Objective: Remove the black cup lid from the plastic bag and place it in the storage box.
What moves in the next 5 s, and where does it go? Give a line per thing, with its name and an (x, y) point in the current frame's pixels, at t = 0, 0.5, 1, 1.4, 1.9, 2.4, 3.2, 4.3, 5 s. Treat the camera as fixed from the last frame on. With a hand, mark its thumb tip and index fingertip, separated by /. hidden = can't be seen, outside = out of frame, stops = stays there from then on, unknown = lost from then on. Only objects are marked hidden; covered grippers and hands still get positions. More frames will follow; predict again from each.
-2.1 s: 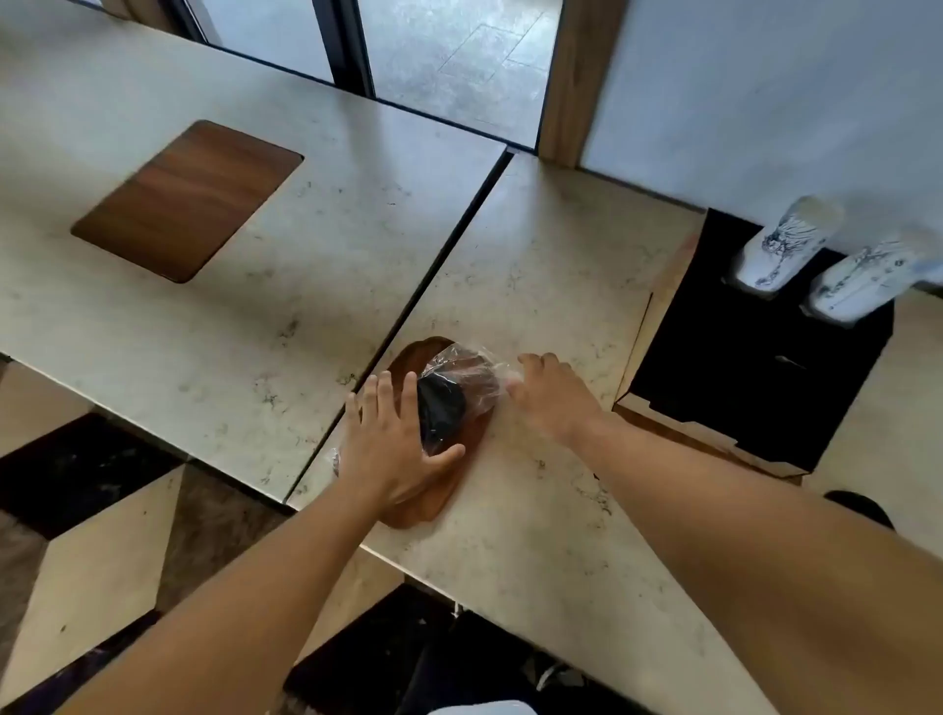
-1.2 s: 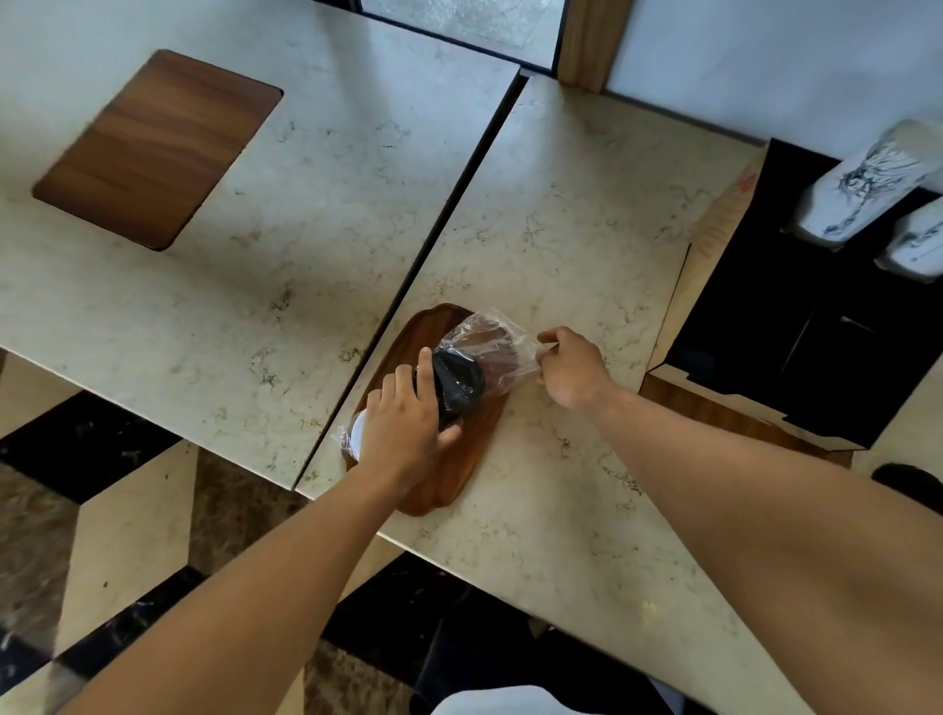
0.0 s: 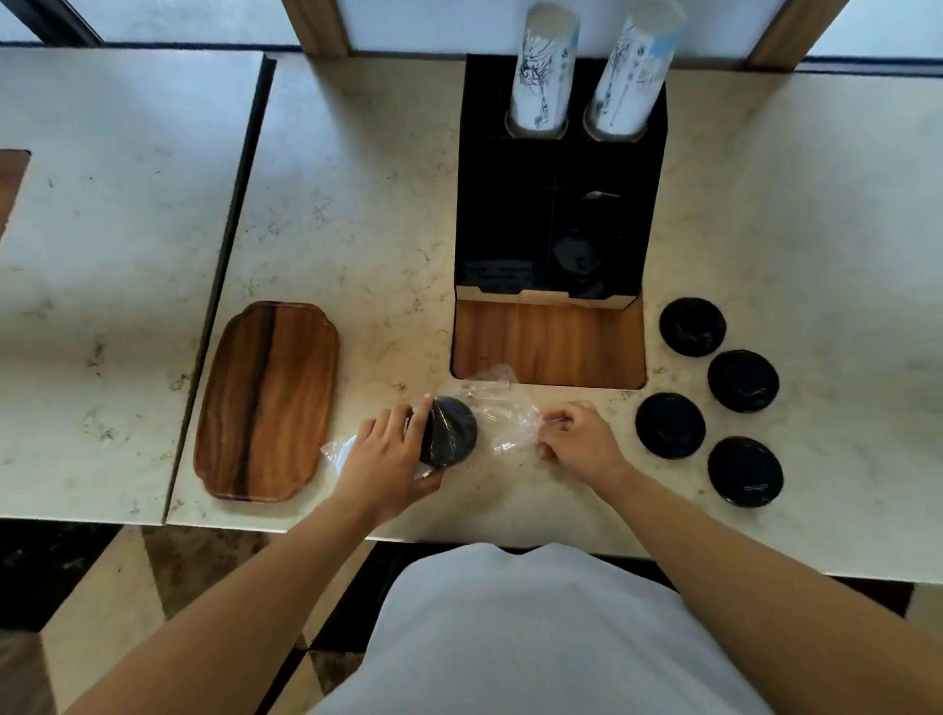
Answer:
left hand: (440, 474)/(421, 399) (455, 473)/(422, 401) (481, 455)/(441, 392) (477, 454)/(444, 398) (477, 451)/(443, 399) (476, 453)/(444, 398) (476, 450)/(443, 398) (477, 451)/(444, 400) (482, 462)/(446, 389)
right hand: (544, 432)/(540, 422) (537, 419)/(541, 415) (497, 396)/(507, 401) (506, 397)/(514, 394) (511, 395)/(519, 376) (501, 400)/(513, 390) (536, 383)/(543, 393) (544, 403)/(553, 424) (539, 381)/(522, 387)

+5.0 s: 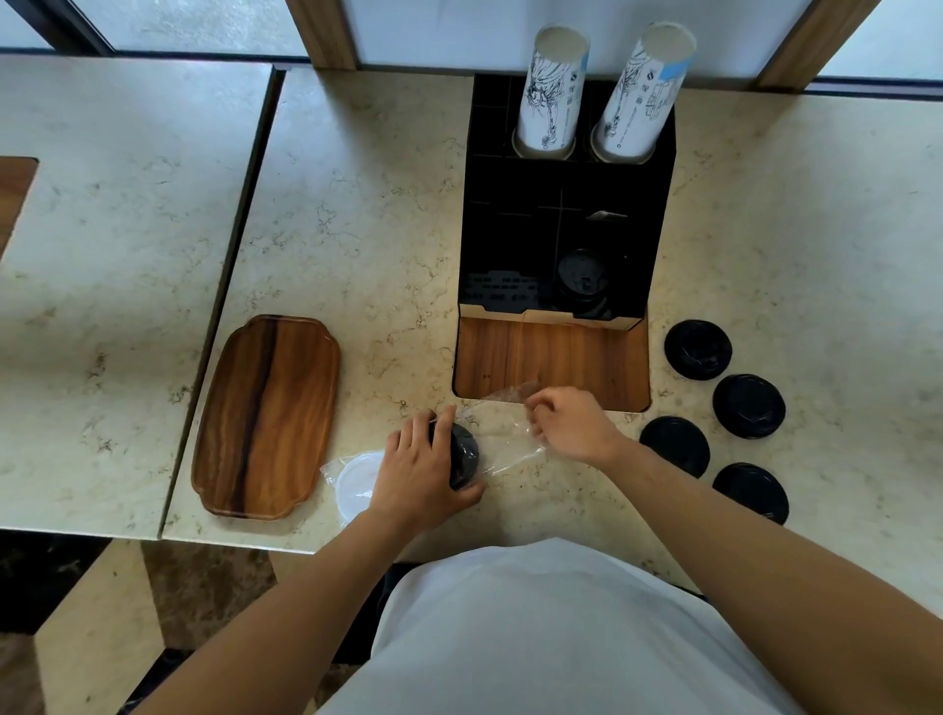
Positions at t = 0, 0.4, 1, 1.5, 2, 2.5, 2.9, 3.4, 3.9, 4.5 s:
clear plastic bag: (471, 445) (455, 449) (451, 454) (456, 450) (449, 453) (457, 446) (453, 443) (453, 444) (451, 445) (456, 427)
stack of black cup lids: (460, 454) (448, 456) (450, 456) (454, 450) (484, 440) (536, 419) (539, 411) (539, 410) (545, 398) (566, 357)
left hand: (482, 484)/(448, 408) (463, 494)/(417, 416) (460, 490)/(420, 430) (468, 481)/(426, 423) (471, 481)/(426, 419) (467, 486)/(427, 426) (458, 484)/(419, 429) (459, 482)/(421, 431) (459, 481)/(421, 432) (460, 463)/(422, 418)
right hand: (542, 402)/(525, 407) (528, 419)/(511, 418) (483, 448)/(480, 438) (478, 452)/(475, 436) (511, 436)/(510, 421) (556, 409)/(554, 400) (556, 406)/(559, 393) (545, 409)/(568, 385) (551, 381)/(564, 369) (572, 365)/(592, 345)

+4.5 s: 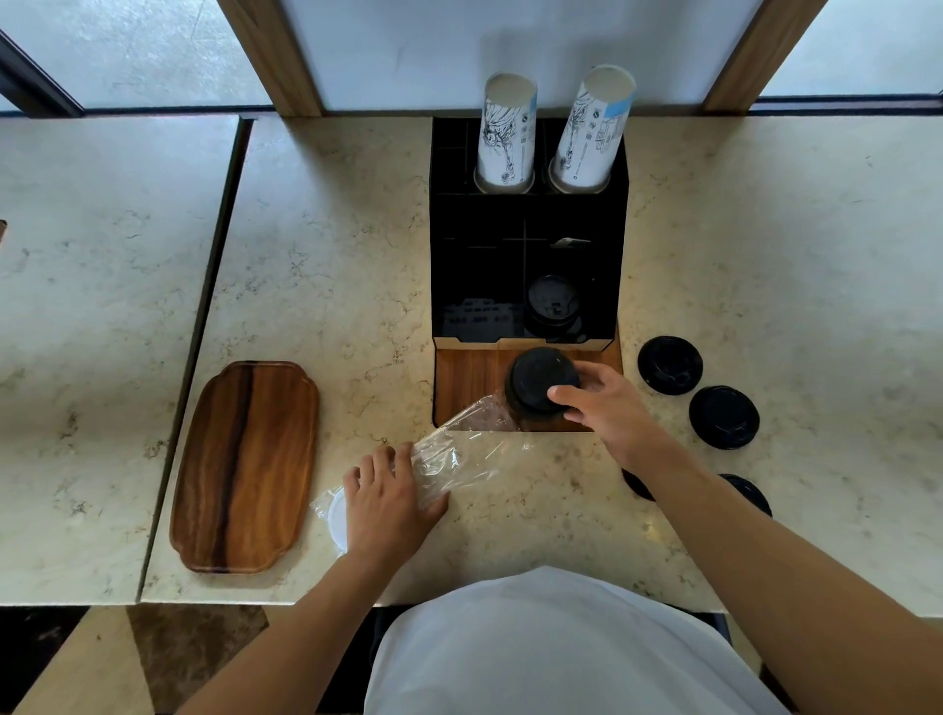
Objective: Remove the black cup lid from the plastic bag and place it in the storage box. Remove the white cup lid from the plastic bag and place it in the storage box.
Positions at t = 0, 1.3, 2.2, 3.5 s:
clear plastic bag: (439, 460) (447, 432) (448, 430) (442, 458)
stack of black cup lids: (541, 383) (558, 285) stops
stack of white cup lids: (339, 519) (342, 497) (342, 494) (350, 491)
left hand: (446, 496)/(404, 453) (446, 469)/(404, 432) (449, 468)/(405, 430) (458, 505)/(414, 433)
right hand: (547, 391)/(566, 368) (561, 282)/(583, 294) (563, 289)/(584, 307) (464, 459)/(442, 455)

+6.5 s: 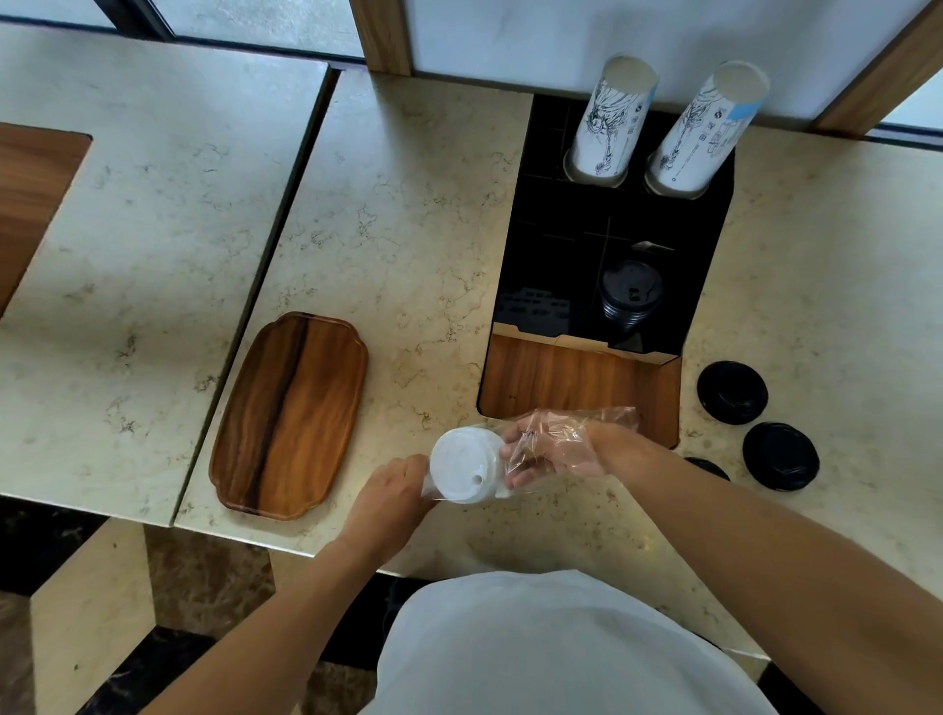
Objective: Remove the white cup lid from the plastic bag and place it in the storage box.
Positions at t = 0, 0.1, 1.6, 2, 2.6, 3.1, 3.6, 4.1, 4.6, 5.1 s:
clear plastic bag: (519, 454) (525, 458) (536, 467) (527, 478) (498, 486) (486, 465) (489, 463) (474, 469) (461, 465) (461, 456)
stack of white cup lids: (467, 464) (472, 469) hidden (489, 490) (483, 494) (475, 469) (483, 467) (512, 474) (547, 456) (549, 452)
left hand: (443, 494)/(427, 468) (452, 503)/(430, 466) (438, 483)/(435, 487) (422, 483)/(429, 483) (408, 477)/(413, 475) (413, 481)/(417, 471) (410, 476)/(419, 465) (402, 479)/(408, 467) (410, 483)/(395, 443) (468, 493)/(475, 461)

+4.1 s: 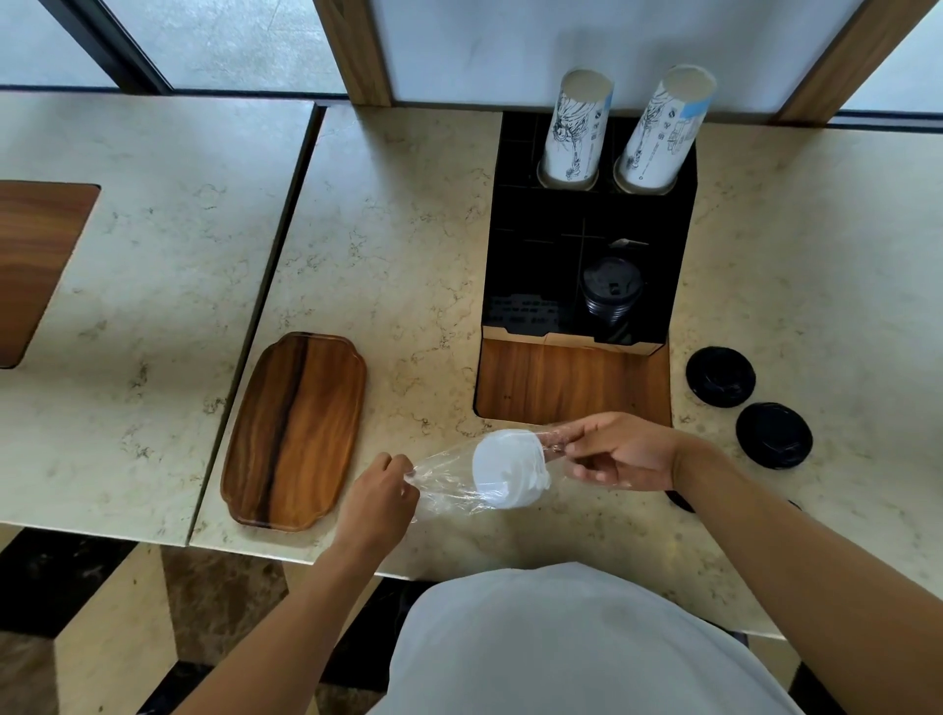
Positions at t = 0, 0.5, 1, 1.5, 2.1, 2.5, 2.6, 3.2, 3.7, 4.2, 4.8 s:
clear plastic bag: (479, 475) (466, 471) (467, 462) (445, 447) (402, 405) stops
stack of white cup lids: (510, 469) (541, 450) (543, 447) (557, 387) (533, 320) (525, 318) (528, 307) (529, 278) (523, 287) stops
left hand: (405, 483)/(410, 472) (412, 486)/(396, 449) (470, 492)/(474, 461) (437, 484)/(426, 456) (415, 442)/(386, 428) (486, 318)/(475, 321) (504, 305)/(494, 306) (510, 298)/(521, 287) (513, 299)/(510, 300) (515, 302)/(503, 299) (515, 317)/(507, 289)
right hand: (566, 452)/(539, 451) (568, 436)/(559, 433) (560, 436)/(565, 433) (576, 379)/(585, 371) (555, 313)/(571, 311) (549, 306)/(565, 304) (554, 295)/(570, 296) (551, 275)/(560, 291) (526, 286)/(531, 298) (528, 285)/(535, 296) (556, 300)/(558, 276)

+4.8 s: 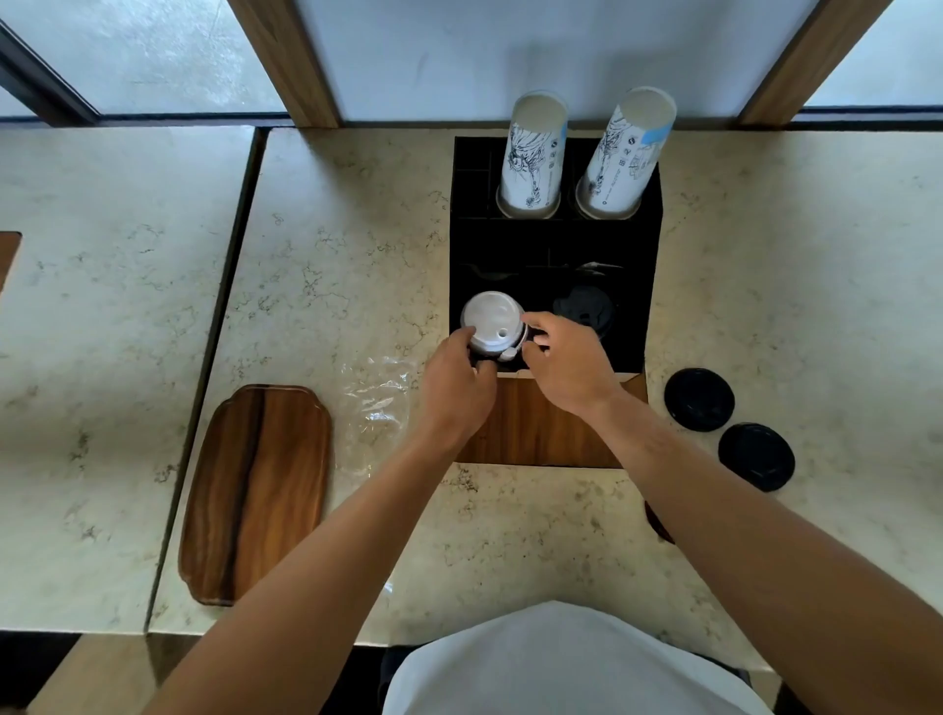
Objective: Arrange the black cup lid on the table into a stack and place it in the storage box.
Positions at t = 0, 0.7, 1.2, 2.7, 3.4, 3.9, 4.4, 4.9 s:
black cup lid: (657, 523) (657, 523) (691, 516) (640, 529) (634, 533) (638, 542) (659, 517) (669, 481)
black cup lid: (782, 561) (782, 561) (782, 561) (802, 580) (662, 533) (643, 539) (664, 514) (675, 478)
left hand: (483, 362)/(473, 330) (572, 463)/(574, 428) (629, 507)/(626, 484) (626, 524)/(626, 510) (605, 521)/(627, 518) (621, 525)/(624, 518) (647, 522)/(644, 499) (663, 485)/(654, 463)
right hand: (525, 342)/(526, 314) (650, 467)/(659, 440) (666, 551)/(709, 489) (767, 601)/(803, 548) (638, 565)/(686, 482) (621, 569)/(665, 490) (644, 545)/(681, 468) (746, 480)/(793, 432)

